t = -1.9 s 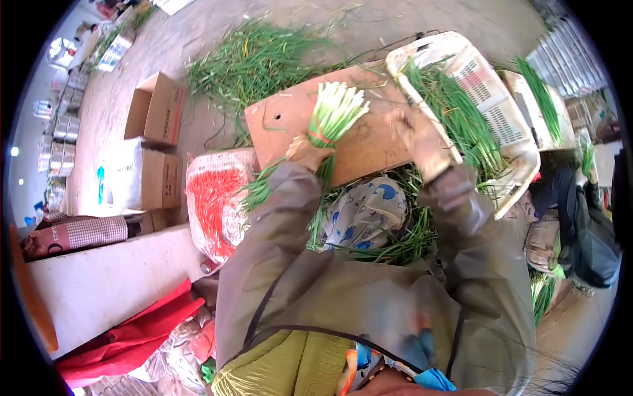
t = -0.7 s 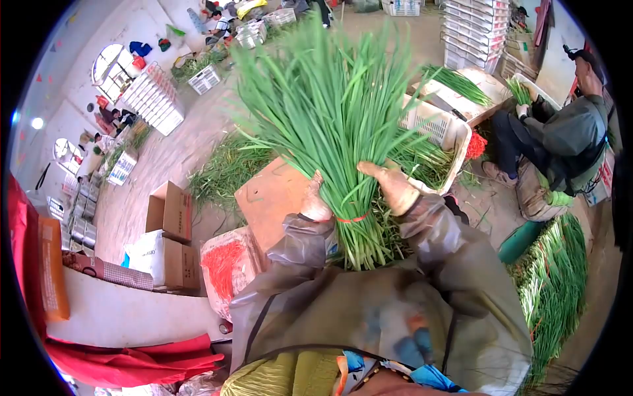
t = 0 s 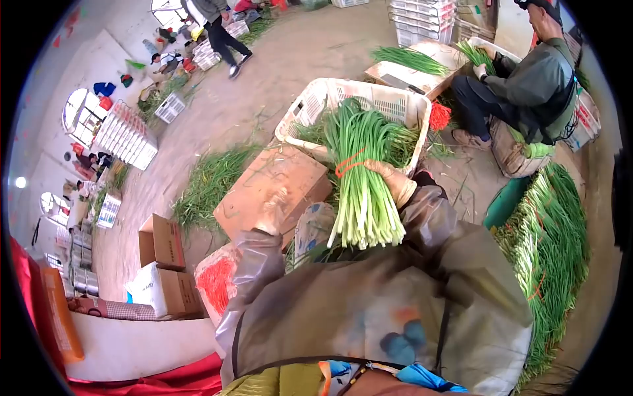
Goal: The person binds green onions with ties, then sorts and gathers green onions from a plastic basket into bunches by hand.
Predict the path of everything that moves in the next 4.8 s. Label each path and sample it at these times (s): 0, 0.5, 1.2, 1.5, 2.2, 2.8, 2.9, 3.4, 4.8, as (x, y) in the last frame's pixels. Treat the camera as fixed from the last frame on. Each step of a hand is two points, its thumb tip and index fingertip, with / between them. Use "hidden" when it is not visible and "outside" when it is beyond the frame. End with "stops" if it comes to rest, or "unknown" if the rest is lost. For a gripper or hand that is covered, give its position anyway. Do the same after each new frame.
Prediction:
green onion bundle with red tie: (360, 158) (344, 129) (350, 152) (352, 154) (360, 158) (361, 160) (359, 161) (366, 163) (366, 166)
left hand: (283, 189)/(287, 181) (335, 154)/(337, 138) (329, 156)/(331, 145) (331, 159)/(336, 149) (336, 168)/(344, 157) (339, 173)/(345, 158) (341, 172)/(346, 157) (341, 174)/(348, 159) (311, 190)/(335, 189)
right hand: (368, 164)/(348, 170) (358, 157)/(358, 134) (464, 107)/(454, 106) (406, 92)/(400, 74) (419, 48)/(417, 37) (443, 37)/(432, 33) (404, 48)/(396, 39) (406, 19)/(398, 10) (373, 159)/(357, 171)

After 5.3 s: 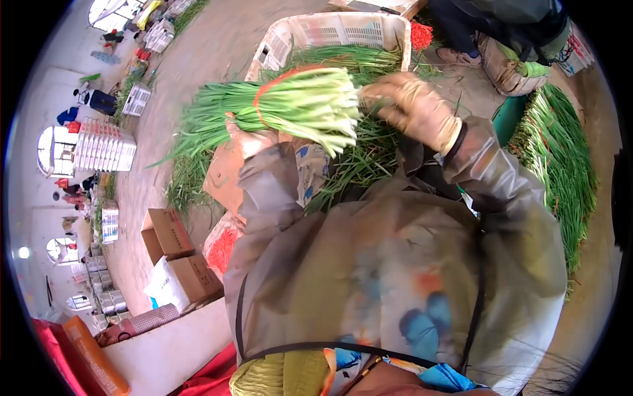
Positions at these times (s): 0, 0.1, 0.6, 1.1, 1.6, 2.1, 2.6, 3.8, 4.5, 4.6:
green onion bundle with red tie: (259, 107) (248, 114) (249, 120) (252, 126) (228, 145) (237, 146) (213, 160) (200, 166) (293, 80) (336, 62)
single green onion stalk: hidden hidden hidden hidden hidden hidden (453, 67) (438, 48) hidden hidden
left hand: (227, 114)/(240, 95) (219, 121)/(232, 102) (220, 133)/(234, 111) (218, 141)/(225, 123) (206, 165)/(222, 140) (208, 165)/(226, 135) (194, 181)/(202, 157) (182, 188)/(186, 167) (285, 86)/(271, 67) (286, 96)/(270, 61)
right hand: (379, 114)/(371, 102) (390, 101)/(389, 97) (332, 115)/(336, 103) (327, 113)/(332, 108) (357, 111)/(355, 100) (335, 115)/(337, 111) (503, 74)/(493, 68) (533, 71)/(527, 63) (309, 109)/(306, 76) (346, 78)/(335, 68)

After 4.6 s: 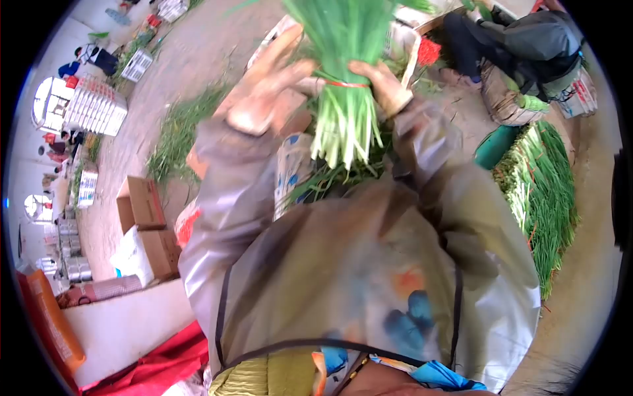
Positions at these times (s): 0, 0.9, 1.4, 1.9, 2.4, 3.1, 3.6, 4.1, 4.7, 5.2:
green onion bundle with red tie: (346, 54) (445, 92) (543, 302) (466, 304) hidden hidden hidden hidden hidden hidden
loose bunch of green onions with yellowed leaves: hidden hidden hidden hidden (361, 46) (346, 53) (345, 56) (330, 41) (338, 66) (361, 34)
left hand: (299, 67)/(289, 36) (445, 98)/(443, 81) (387, 79)/(390, 83) (389, 135)/(387, 128) (371, 178)/(374, 166) (351, 138)/(349, 137) (354, 135)/(353, 137) (350, 135)/(350, 133) (356, 92)/(362, 95) (345, 97)/(349, 98)
right hand: (353, 69)/(344, 59) (444, 121)/(444, 105) (547, 306)/(542, 292) (461, 315)/(462, 315) (452, 96)/(450, 92) (382, 70)/(389, 63) (380, 74)/(388, 65) (365, 61)/(368, 66) (365, 101)/(373, 101) (393, 69)/(390, 69)

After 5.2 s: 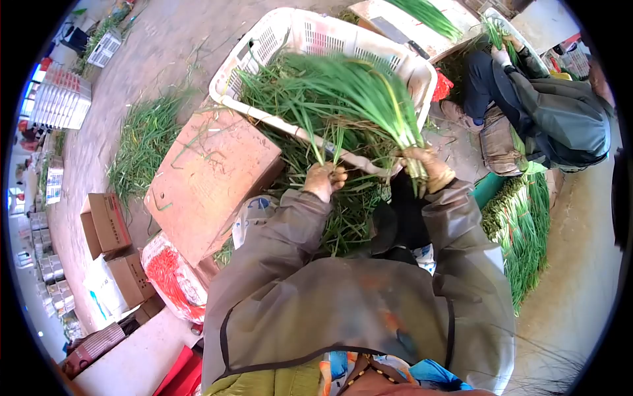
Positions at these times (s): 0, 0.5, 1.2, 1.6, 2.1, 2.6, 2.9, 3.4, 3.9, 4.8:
loose bunch of green onions with yellowed leaves: (376, 97) (463, 47) (290, 259) (310, 305) (172, 205) (155, 168) (171, 152) (153, 172) (225, 249) (274, 313)
left hand: (331, 164)/(336, 165) (367, 170)/(366, 168) (381, 263)/(440, 189) (264, 307)/(279, 251) (178, 223)/(191, 192) (175, 201)/(192, 163) (253, 253)/(258, 223) (205, 263)/(236, 215) (221, 248)/(246, 214) (261, 364)/(264, 329)
right hand: (406, 152)/(400, 145) (428, 140)/(441, 117) (366, 270)/(359, 221) (375, 263)/(337, 238) (256, 278)/(238, 216) (170, 140)/(155, 125) (152, 130)/(151, 121) (140, 154)/(137, 142) (305, 287)/(284, 258) (339, 230)/(328, 234)

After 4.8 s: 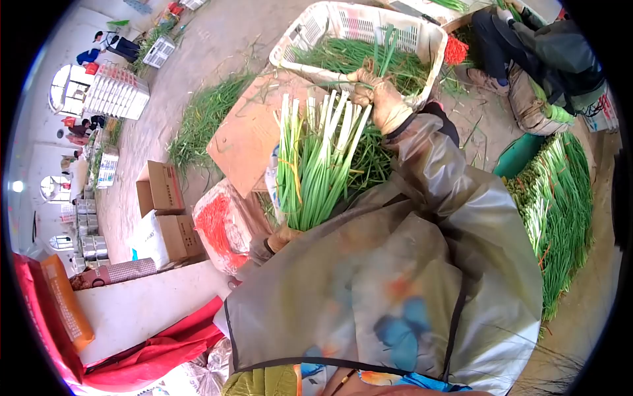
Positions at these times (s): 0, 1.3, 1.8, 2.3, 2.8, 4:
loose bunch of green onions with yellowed leaves: (312, 188) (271, 203) (278, 200) (261, 202) stops
small bunch of clean green onions: hidden (290, 168) (303, 168) (365, 123) (321, 155) (297, 168)
left hand: (287, 235)/(299, 202) (266, 246)/(281, 220) (262, 250)/(276, 224) (259, 251)/(273, 225) (258, 252)/(272, 225) (261, 233)/(272, 210)
right hand: (357, 68)/(351, 77) (284, 142)/(282, 152) (299, 129)/(294, 143) (390, 63)/(389, 65) (289, 129)/(287, 133) (294, 126)/(295, 132)

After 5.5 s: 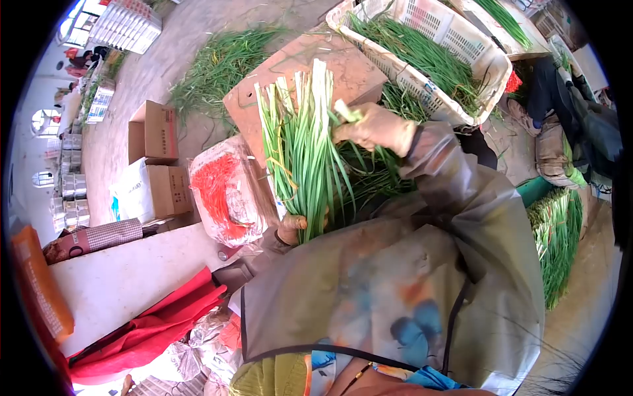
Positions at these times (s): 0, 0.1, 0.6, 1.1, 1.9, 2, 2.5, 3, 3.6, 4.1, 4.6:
loose bunch of green onions with yellowed leaves: (305, 168) (300, 174) (311, 174) (319, 184) (322, 175) (319, 177) (315, 179) (293, 177) (278, 179) (301, 176) (300, 175)
small bunch of clean green onions: (371, 153) (390, 152) (394, 151) (397, 164) (390, 161) (377, 159) (374, 174) (378, 179) (430, 131) (365, 169) (408, 153)
left hand: (301, 225)/(321, 202) (297, 229)/(314, 208) (308, 225)/(322, 204) (319, 226)/(326, 205) (329, 224)/(326, 198) (331, 224)/(325, 196) (323, 222)/(326, 198) (315, 213)/(317, 190) (291, 218)/(302, 206) (299, 223)/(318, 205) (308, 219)/(318, 196)
right hand: (339, 133)/(342, 135) (359, 117)/(364, 122) (355, 114)/(352, 107) (356, 130)/(364, 132) (355, 122)/(361, 120) (347, 119)/(355, 109) (346, 131)/(348, 128) (348, 141)/(348, 140) (460, 48)/(457, 54) (329, 146)/(327, 136) (395, 105)/(397, 110)

